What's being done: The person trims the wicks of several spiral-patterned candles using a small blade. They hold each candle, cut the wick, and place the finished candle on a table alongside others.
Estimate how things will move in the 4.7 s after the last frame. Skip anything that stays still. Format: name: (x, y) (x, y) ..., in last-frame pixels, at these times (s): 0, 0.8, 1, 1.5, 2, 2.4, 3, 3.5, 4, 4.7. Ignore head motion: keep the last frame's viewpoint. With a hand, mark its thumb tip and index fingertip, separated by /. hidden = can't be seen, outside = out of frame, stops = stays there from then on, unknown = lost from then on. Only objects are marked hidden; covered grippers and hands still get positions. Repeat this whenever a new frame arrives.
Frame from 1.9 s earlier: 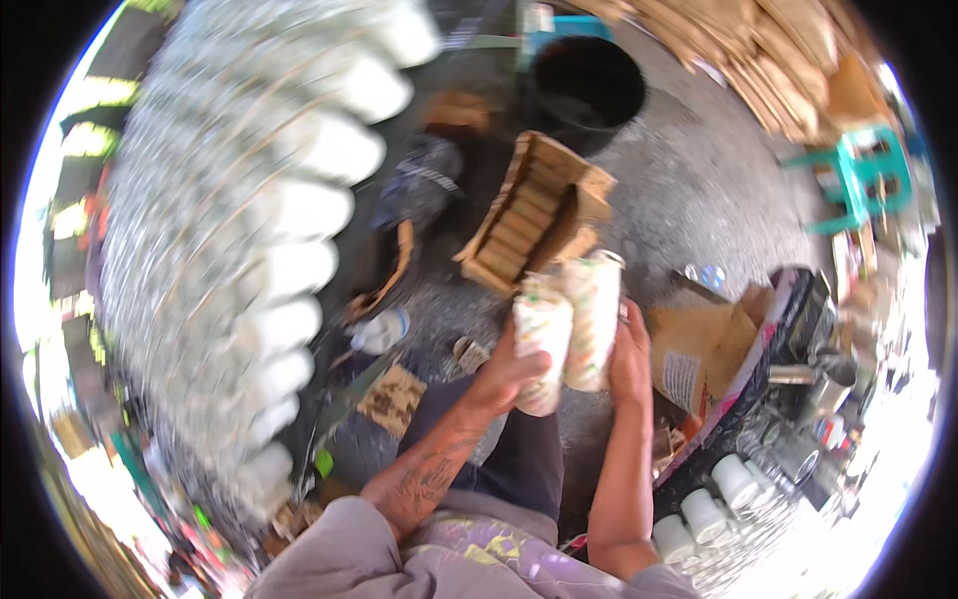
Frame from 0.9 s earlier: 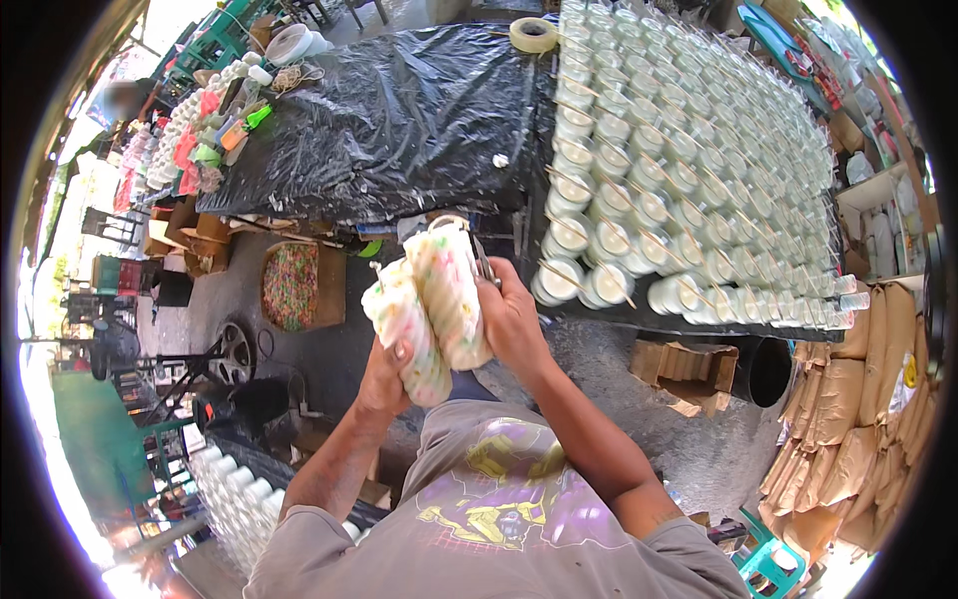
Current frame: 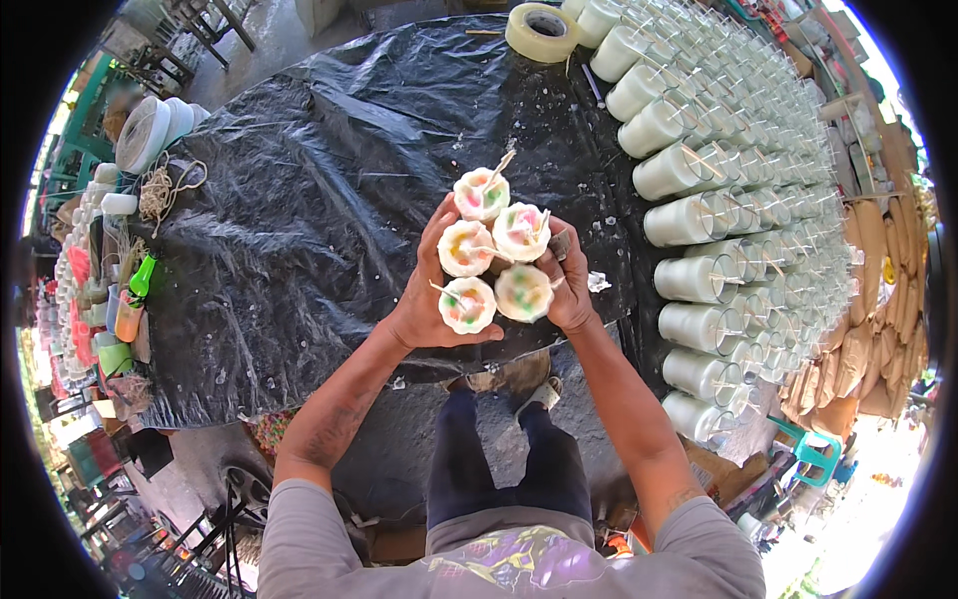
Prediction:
white spiral candle with colored spots: (467, 305) (454, 289) (452, 290) (394, 351) (449, 488) (541, 545) (534, 553) (514, 559) (506, 572) (500, 571)
small metal utility knife: (558, 246) (586, 251) (591, 251) (660, 292) (599, 484) (622, 575) (627, 568) (634, 557) (601, 587) outside
left hand: (501, 337)/(453, 208) (481, 315)/(435, 275) (471, 309)/(434, 278) (355, 354)/(395, 310) (380, 473)/(470, 432) (489, 535)/(567, 517) (486, 538)/(561, 524) (468, 540)/(543, 530) (456, 550)/(543, 545) (445, 551)/(532, 546)
right hand: (539, 248)/(527, 217) (567, 251)/(560, 221) (573, 251)/(565, 221) (637, 302)/(642, 275) (588, 503)/(590, 475) (626, 575)/(631, 573) (631, 573)/(634, 568) (636, 566)/(643, 557) (609, 590)/(619, 579) outside/(582, 591)

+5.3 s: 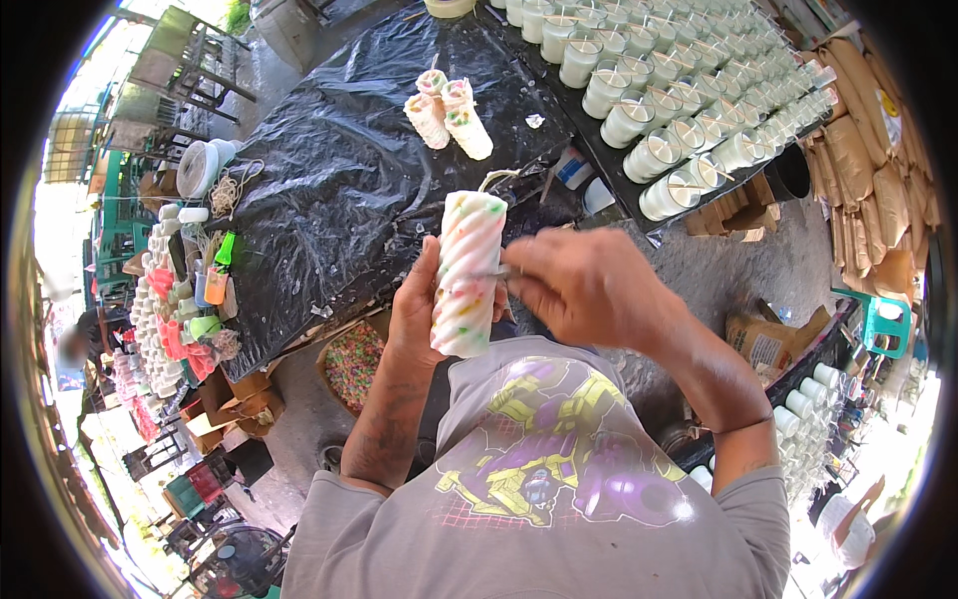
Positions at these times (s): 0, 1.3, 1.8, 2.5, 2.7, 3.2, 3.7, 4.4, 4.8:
white spiral candle with colored spots: (467, 274) (478, 270) (467, 252) (455, 252) (443, 248) (422, 247) (417, 247) stops
small metal utility knife: (506, 273) (534, 269) (502, 308) (497, 291) (488, 317) (495, 297) (484, 315) (473, 314) (472, 300)
left hand: (418, 236)/(488, 235) (438, 244)/(456, 211) (413, 225)/(465, 211) (409, 230)/(442, 209) (394, 229)/(427, 206) (379, 234)/(393, 206) (371, 236)/(386, 209) stops
right hand: (515, 279)/(525, 270) (543, 288)/(554, 282) (517, 316)/(511, 298) (511, 299)/(516, 291) (512, 318)/(515, 312) (516, 309)/(523, 308) (507, 311)/(517, 312) (492, 310)/(499, 309) (488, 308)/(499, 306)

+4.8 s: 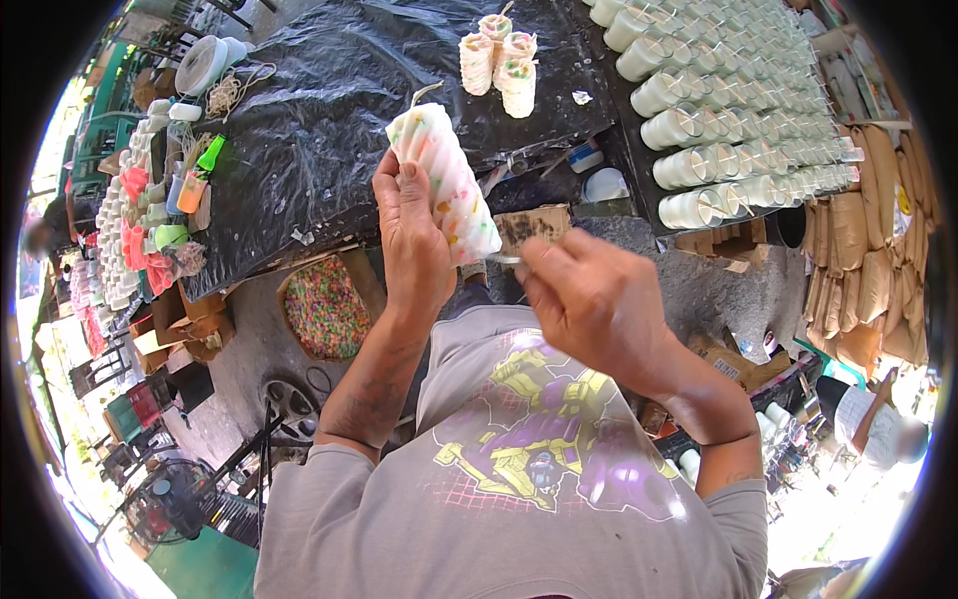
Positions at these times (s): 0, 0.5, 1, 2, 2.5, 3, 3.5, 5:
white spiral candle with colored spots: (446, 184) (446, 184) (440, 181) (440, 180) (437, 161) (420, 123) (419, 113) (422, 114)
small metal utility knife: (512, 261) (509, 256) (515, 247) (529, 229) (502, 190) (463, 147) (456, 130) (467, 125)
left hand: (400, 161)/(417, 138) (400, 161)/(412, 137) (398, 161)/(409, 140) (397, 161)/(409, 138) (401, 140)/(428, 133) (394, 99)/(404, 100) (392, 89)/(403, 91) (389, 93)/(424, 87)
right hand: (527, 273)/(541, 275) (529, 267)/(540, 265) (531, 268)/(540, 271) (538, 242)/(545, 239) (509, 202)/(506, 185) (472, 159)/(471, 147) (467, 143)/(462, 132) (475, 135)/(477, 128)

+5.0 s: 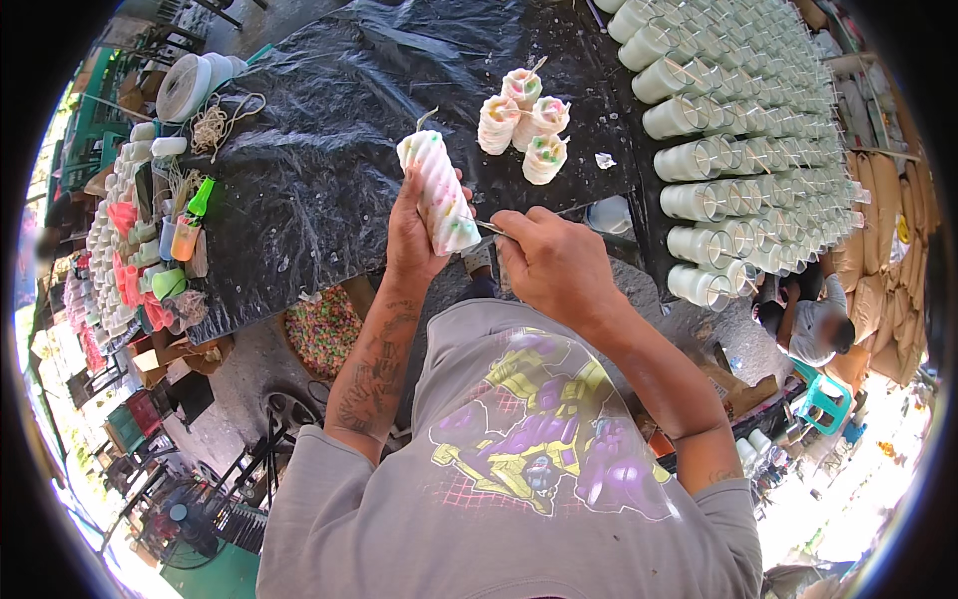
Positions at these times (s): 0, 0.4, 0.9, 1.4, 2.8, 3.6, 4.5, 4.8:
white spiral candle with colored spots: (439, 192) (431, 190) (432, 192) (429, 192) (431, 183) (500, 273) (770, 371) (794, 367)
small metal utility knife: (494, 229) (502, 243) (485, 236) (482, 245) (480, 225) (579, 211) (813, 384) (840, 380)
left hand: (402, 169)/(439, 154) (388, 170)/(432, 150) (390, 172)/(437, 150) (387, 174)/(436, 149) (383, 164)/(444, 140) (491, 278)/(527, 236) (744, 397)/(757, 358) (765, 381)/(777, 344)
right hand: (503, 244)/(505, 233) (512, 262)/(511, 251) (498, 255)/(490, 233) (497, 258)/(499, 251) (491, 242)/(495, 233) (546, 237)/(551, 214) (800, 374)/(799, 381) (822, 374)/(822, 377)

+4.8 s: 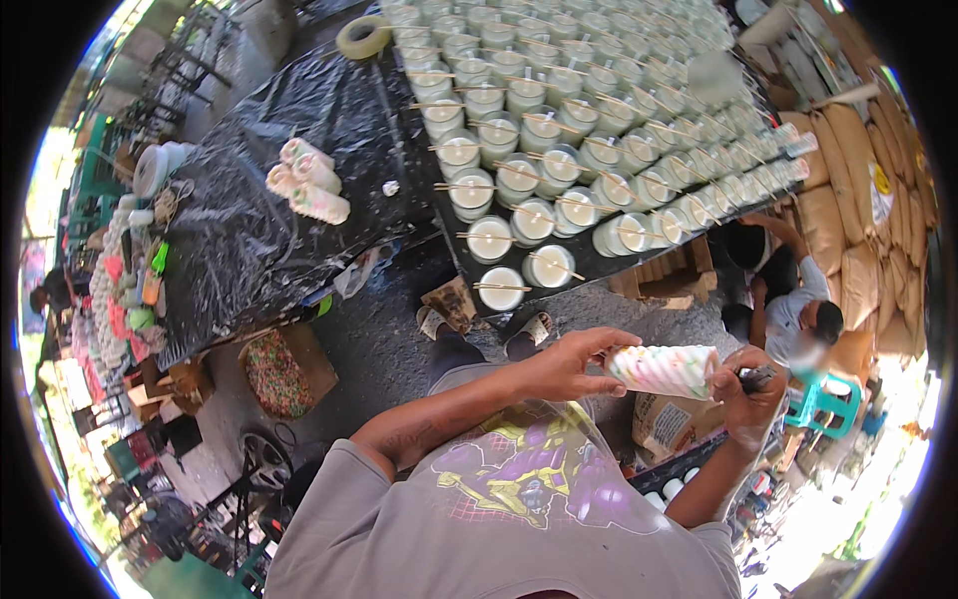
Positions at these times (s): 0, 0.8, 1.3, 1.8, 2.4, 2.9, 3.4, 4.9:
white spiral candle with colored spots: (663, 370) (269, 213) (285, 213) (271, 210) (361, 237) (400, 153) (395, 160) (309, 158)
white spiral candle with colored spots: (319, 205) (319, 205) (319, 205) (319, 205) (319, 205) (319, 205) (319, 205) (265, 241)
small metal utility knife: (754, 377) (341, 225) (352, 231) (378, 234) (416, 252) (444, 272) (439, 249) (303, 259)
left hand: (619, 395)/(639, 344) (294, 218)/(277, 211) (307, 223)/(277, 204) (295, 220)/(255, 208) (377, 250)/(360, 222) (412, 165)/(388, 144) (412, 170)/(374, 148) (244, 237)/(282, 220)
right hand: (709, 374)/(720, 378) (316, 241)/(336, 246) (327, 246)/(351, 236) (354, 247)/(374, 239) (386, 261)/(407, 252) (413, 279)/(433, 269) (407, 260)/(426, 250) (303, 267)/(298, 249)

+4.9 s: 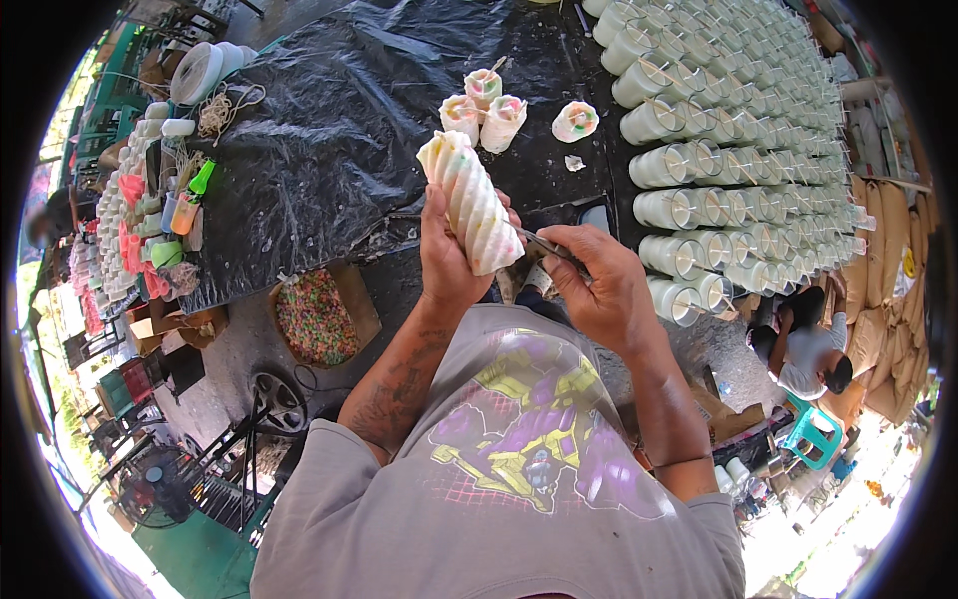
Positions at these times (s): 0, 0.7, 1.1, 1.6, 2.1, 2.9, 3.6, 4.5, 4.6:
white spiral candle with colored spots: (470, 202) (462, 205) (465, 204) (473, 203) (479, 198) (442, 183) (425, 189) (411, 193) (412, 195)
small metal utility knife: (552, 249) (504, 269) (549, 218) (518, 244) (504, 271) (503, 261) (504, 252) (486, 263) (493, 254)
left hand: (422, 184)/(485, 176) (400, 180)/(478, 172) (409, 183)/(479, 170) (421, 181)/(480, 165) (428, 177)/(485, 162) (391, 173)/(424, 147) (375, 183)/(412, 152) (358, 185)/(409, 154) (358, 186)/(409, 155)
right hand: (550, 259)/(545, 233) (521, 292)/(513, 267) (540, 228)/(544, 206) (532, 263)/(533, 256) (537, 279)/(533, 273) (530, 278)/(536, 280) (527, 274)/(528, 269) (508, 289)/(516, 290) (512, 279)/(519, 280)

